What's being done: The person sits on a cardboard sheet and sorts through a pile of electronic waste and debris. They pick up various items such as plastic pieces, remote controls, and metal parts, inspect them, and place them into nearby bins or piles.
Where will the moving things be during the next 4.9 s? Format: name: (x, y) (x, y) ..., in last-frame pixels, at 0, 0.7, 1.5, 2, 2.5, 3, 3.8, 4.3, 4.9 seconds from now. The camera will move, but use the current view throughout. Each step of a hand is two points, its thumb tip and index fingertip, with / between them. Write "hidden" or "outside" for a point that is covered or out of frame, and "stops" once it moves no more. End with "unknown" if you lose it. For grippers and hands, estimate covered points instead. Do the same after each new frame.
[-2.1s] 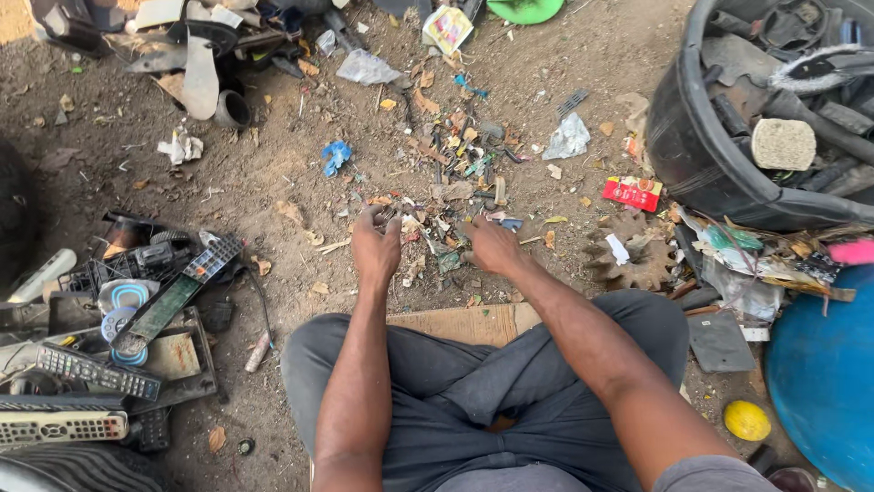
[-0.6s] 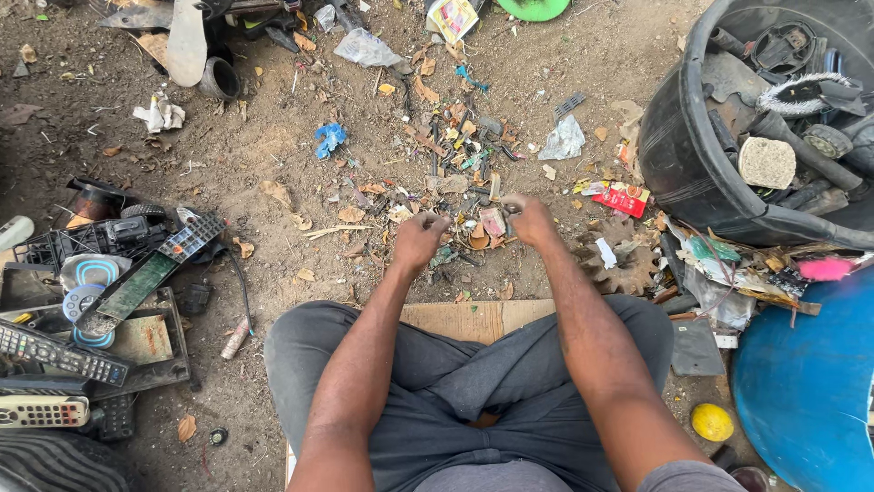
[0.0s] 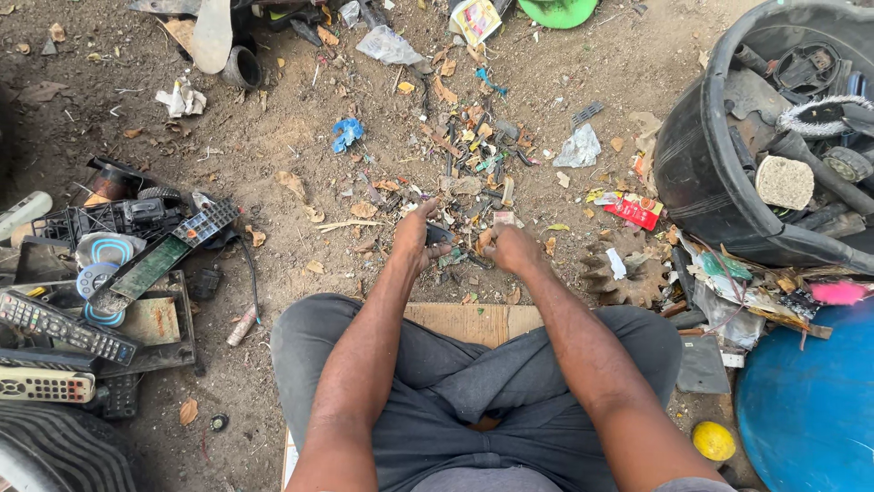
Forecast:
small dark gray plastic pieces: (437, 235) (434, 233) (405, 205) (456, 245) (434, 239) (434, 242) (463, 268) (654, 315) outside
thin black plastic rod: hidden hidden hidden (476, 247) (565, 271) (686, 288) hidden hidden hidden
left hand: (430, 202)/(437, 211) (428, 203)/(435, 208) (398, 187)/(403, 189) (462, 210)/(467, 230) (432, 211)/(438, 217) (432, 218)/(437, 222) (466, 252)/(467, 241) (618, 322)/(601, 282) (372, 187)/(363, 179)
right hand: (489, 247)/(493, 242) (480, 225)/(476, 225) (460, 226)/(460, 222) (486, 210)/(483, 204) (602, 250)/(600, 240) (740, 290)/(746, 282) unknown

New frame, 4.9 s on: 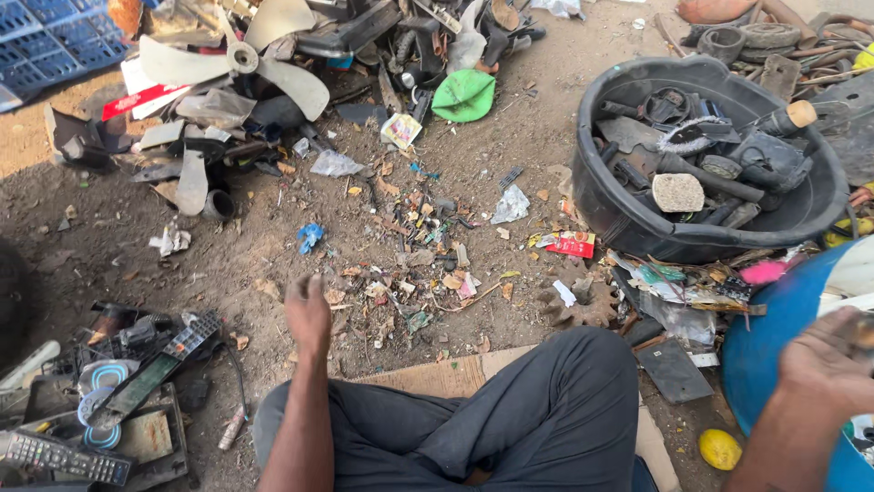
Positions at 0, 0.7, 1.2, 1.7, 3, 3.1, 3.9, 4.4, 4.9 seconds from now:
pale green plastic scrap: (418, 321) (418, 321) (418, 321) (426, 341) stops
left hand: (323, 280)/(316, 275) (367, 299)/(356, 284) (382, 319)/(388, 315) (387, 310)/(389, 308) (340, 284)/(332, 288) (347, 291)/(338, 291) (310, 290)/(306, 284) (343, 292)/(340, 295) (350, 266)/(346, 263)
right hand: outside/(836, 309) (435, 283)/(443, 262) (413, 321)/(413, 298) (437, 337)/(433, 330) (411, 293)/(407, 290) (419, 284)/(408, 278) (373, 328)/(380, 315) (383, 303)/(388, 298) (449, 276)/(454, 282)

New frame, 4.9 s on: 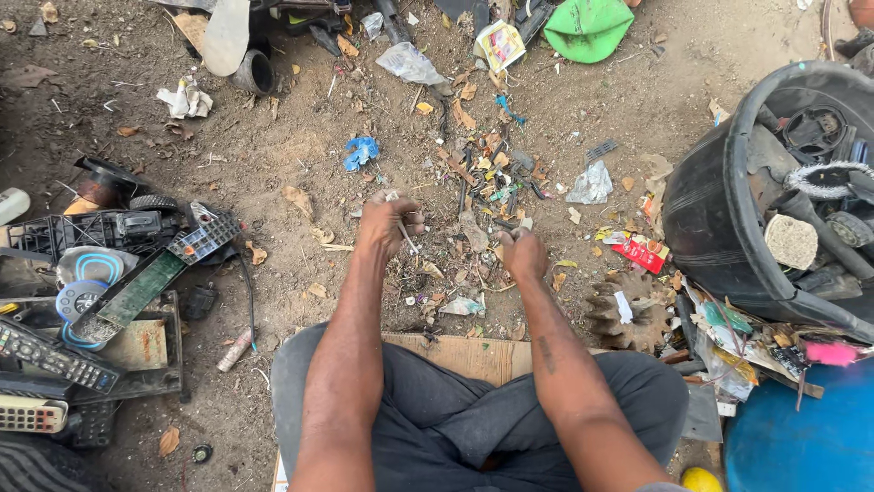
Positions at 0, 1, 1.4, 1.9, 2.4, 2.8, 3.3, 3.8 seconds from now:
bunch of white and black plastic strips: (406, 232) (415, 241) (417, 246) (421, 247) (423, 250) (428, 244) stops
left hand: (413, 204)/(406, 196) (419, 198)/(416, 202) (422, 210)/(420, 204) (427, 208)/(426, 203) (430, 208)/(427, 204) (429, 199)/(430, 200) (419, 193)/(435, 203) (419, 192)/(433, 203)
right hand: (507, 237)/(509, 244) (450, 213)/(450, 218) (512, 197)/(516, 206) (536, 188)/(533, 187) (551, 178)/(548, 175) (511, 184)/(513, 179) (494, 198)/(499, 184) (493, 212)/(496, 216)

